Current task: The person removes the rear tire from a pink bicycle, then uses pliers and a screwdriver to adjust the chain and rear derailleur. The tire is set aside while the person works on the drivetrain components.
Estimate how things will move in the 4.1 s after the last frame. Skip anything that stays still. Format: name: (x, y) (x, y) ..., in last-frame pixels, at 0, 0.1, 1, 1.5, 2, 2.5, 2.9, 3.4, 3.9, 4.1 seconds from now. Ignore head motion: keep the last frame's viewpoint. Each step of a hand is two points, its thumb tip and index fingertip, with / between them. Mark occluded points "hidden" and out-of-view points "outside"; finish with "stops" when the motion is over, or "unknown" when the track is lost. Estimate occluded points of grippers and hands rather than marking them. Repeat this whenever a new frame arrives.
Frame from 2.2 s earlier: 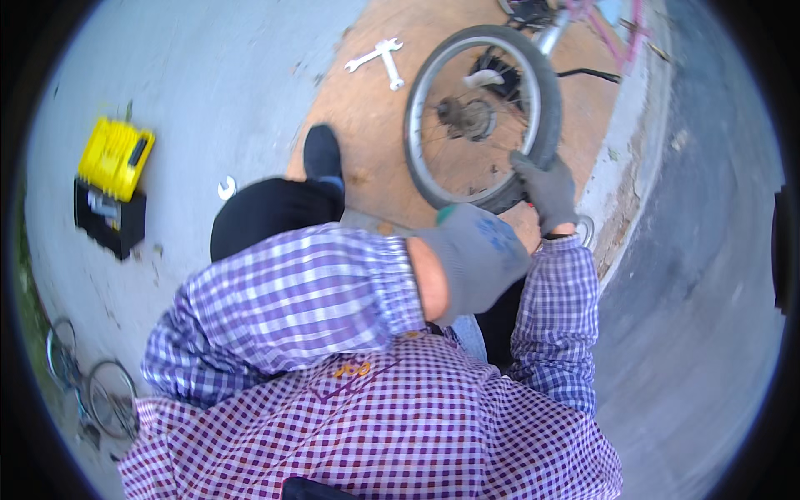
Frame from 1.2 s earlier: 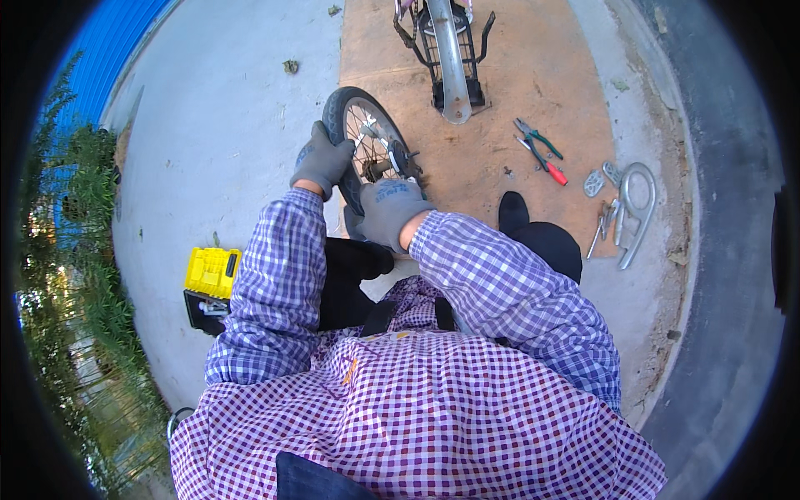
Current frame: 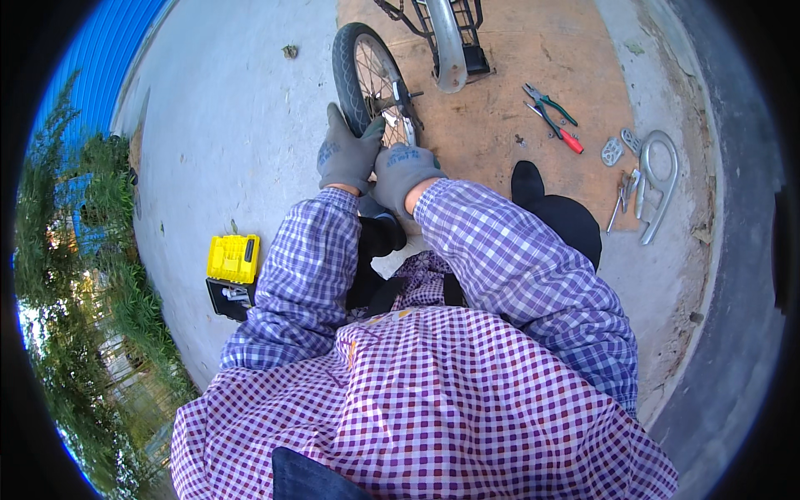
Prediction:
small bicycle rear wheel with black tire and sprocket hub: (379, 107) (381, 101) (375, 110) (379, 127) (376, 126) (369, 122) (371, 108) (392, 106) (392, 114) (394, 118)
left hand: (379, 119)/(329, 99) (384, 125)/(337, 106) (372, 133)/(325, 109) (366, 119)/(329, 101) (356, 140)/(328, 121) (364, 130)/(326, 110) (367, 114)/(344, 96) (315, 98)/(305, 81) (330, 94)/(321, 80) (323, 85)/(322, 81)
right hand: (377, 185)/(389, 171) (380, 186)/(390, 172) (369, 196)/(382, 182) (373, 203)/(387, 189) (376, 206)/(382, 194) (360, 187)/(381, 163) (368, 156)/(405, 125) (405, 127)/(433, 109) (400, 138)/(424, 121) (399, 135)/(425, 124)

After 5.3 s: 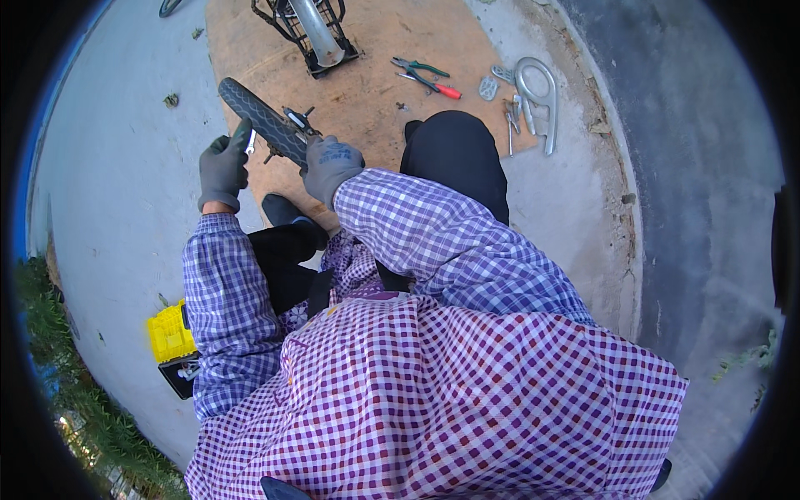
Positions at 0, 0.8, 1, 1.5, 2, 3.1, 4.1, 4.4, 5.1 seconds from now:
small bicycle rear wheel with black tire and sprocket hub: (281, 135) (270, 138) (258, 152) (224, 181) (225, 185) (235, 201) (218, 184) (232, 163) (316, 125)
left hand: (249, 121)/(241, 153) (261, 144)/(238, 159) (250, 161)/(225, 170) (215, 166)/(203, 177) (149, 183)/(159, 200) (141, 180)/(146, 201) (198, 151)/(207, 176) (220, 139)/(219, 169) (280, 127)/(255, 128)
right hand: (305, 171)/(321, 147) (275, 192)/(277, 169) (253, 212)/(267, 186) (241, 226)/(262, 194) (242, 216)/(256, 186) (246, 218)/(266, 192) (232, 242)/(260, 210) (250, 213)/(274, 186) (289, 190)/(302, 163)

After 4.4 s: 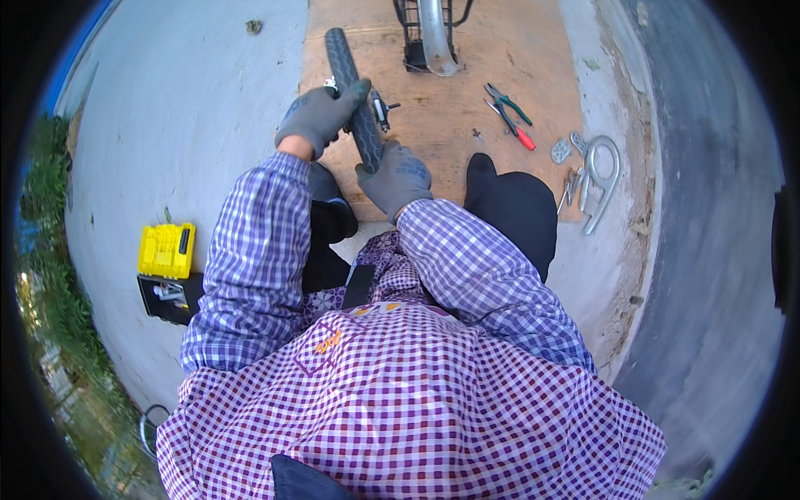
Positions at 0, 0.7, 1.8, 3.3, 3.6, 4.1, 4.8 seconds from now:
small bicycle rear wheel with black tire and sprocket hub: (362, 115) (443, 117) (445, 107) (333, 89) (325, 57) (328, 111) (309, 120)
left hand: (370, 87)/(344, 115) (415, 104)/(386, 94) (439, 119)/(390, 88) (346, 40)/(330, 11) (394, 93)/(386, 46) (342, 178)/(329, 136) (144, 116)/(139, 137)
right hand: (358, 170)/(389, 155) (403, 164)/(422, 145) (415, 161)/(428, 139) (339, 149)/(364, 120) (330, 151)/(356, 122) (327, 149)/(355, 133) (316, 158)/(345, 142)

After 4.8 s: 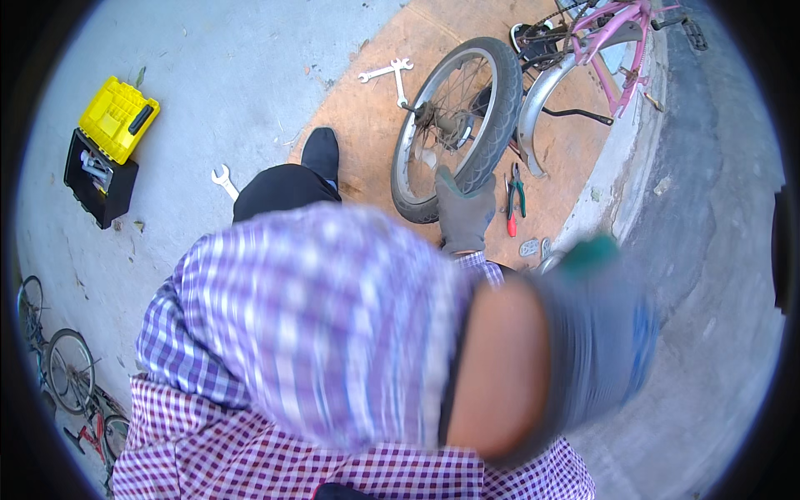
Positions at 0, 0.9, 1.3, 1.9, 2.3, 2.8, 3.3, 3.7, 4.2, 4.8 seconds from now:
small bicycle rear wheel with black tire and sprocket hub: (455, 129) (496, 134) (549, 139) (542, 129) (559, 128) (598, 152) (547, 145) (569, 161) (575, 184) (578, 171)
left hand: (687, 190)/(658, 157) outside/(586, 0) (591, 109)/(540, 86) (569, 119)/(510, 43) (569, 108)/(536, 36) (635, 126)/(564, 51) (563, 79)/(512, 31) (594, 141)/(540, 62) (628, 121)/(584, 114) (621, 109)/(547, 62)
right hand: (440, 169)/(466, 172) (493, 175)/(511, 178) (525, 167)/(539, 166) (519, 176)/(525, 175) (537, 185)/(538, 175) (589, 190)/(587, 171) (542, 221)/(549, 203) (563, 204)/(579, 176) (574, 212)/(579, 193) (574, 218)/(584, 183)

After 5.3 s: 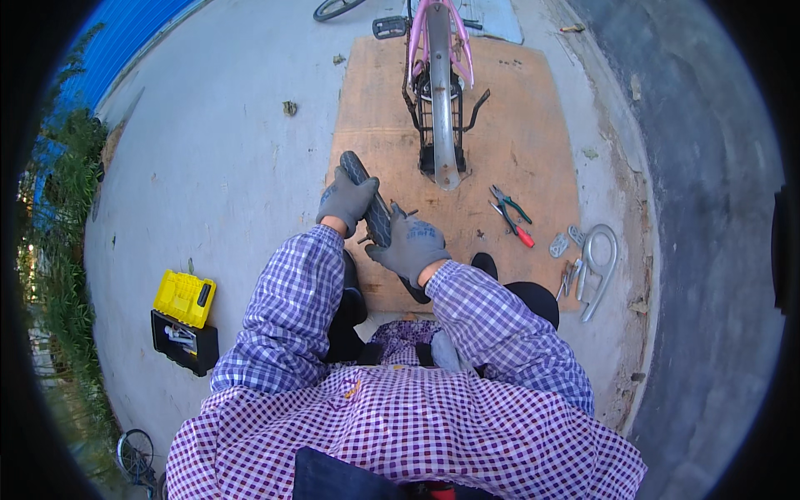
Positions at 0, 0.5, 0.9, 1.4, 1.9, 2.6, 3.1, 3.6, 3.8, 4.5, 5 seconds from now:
small bicycle rear wheel with black tire and sprocket hub: (380, 226) (399, 213) (397, 217) (401, 216) (399, 215) (387, 226) (396, 228) (393, 235) (385, 227) (404, 200) (400, 207)
left hand: (374, 180)/(340, 171) (374, 174)/(357, 175) (362, 169)/(355, 184) (360, 162)/(357, 182) (358, 163)/(355, 180) (350, 174)/(344, 195) (365, 199)/(352, 203) (401, 249)/(392, 229) (395, 234)/(371, 204) (415, 221)/(400, 208) (392, 199)/(376, 183)
right hand: (372, 249)/(396, 218) (411, 228)/(422, 207) (414, 235)/(423, 215) (417, 234)/(429, 214) (414, 234)/(425, 215) (405, 240)/(415, 217) (402, 230)/(421, 221) (391, 208)/(396, 213) (394, 218)/(395, 224) (397, 247)/(410, 237) (395, 265)/(409, 250)

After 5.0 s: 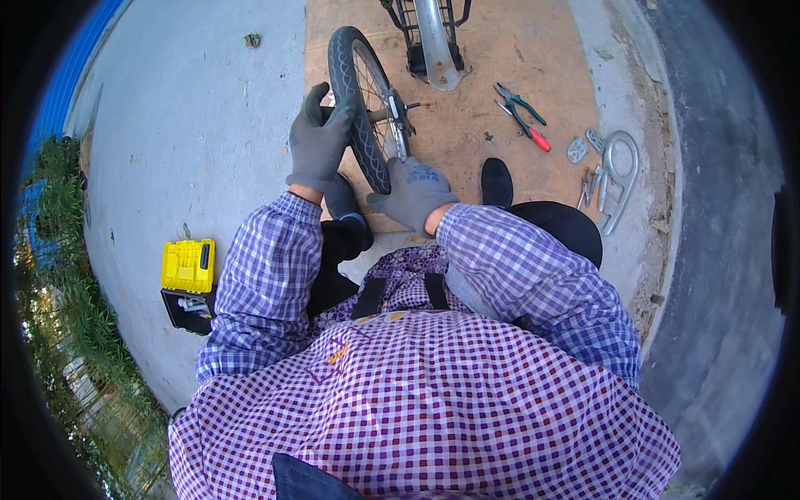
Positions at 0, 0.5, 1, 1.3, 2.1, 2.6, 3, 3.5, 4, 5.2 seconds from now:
small bicycle rear wheel with black tire and sprocket hub: (369, 115) (370, 122) (473, 112) (474, 104) (440, 105) (349, 216) (272, 446) (399, 411) (580, 424) (677, 305)
left hand: (351, 104)/(330, 89) (374, 122)/(350, 102) (455, 110)/(435, 103) (438, 100)/(420, 93) (380, 44)/(369, 90) (225, 172)/(240, 189) (160, 443)/(181, 439) (182, 455)/(197, 445) (207, 404)/(214, 386) (337, 241)/(319, 287)
right hand: (371, 195)/(392, 171) (357, 169)/(379, 151) (452, 171)/(461, 157) (478, 144)/(487, 118) (473, 147)/(470, 117) (410, 238)/(416, 200) (341, 423)/(350, 401) (452, 431)/(456, 416) (618, 433)/(632, 410) (710, 315)/(710, 309)

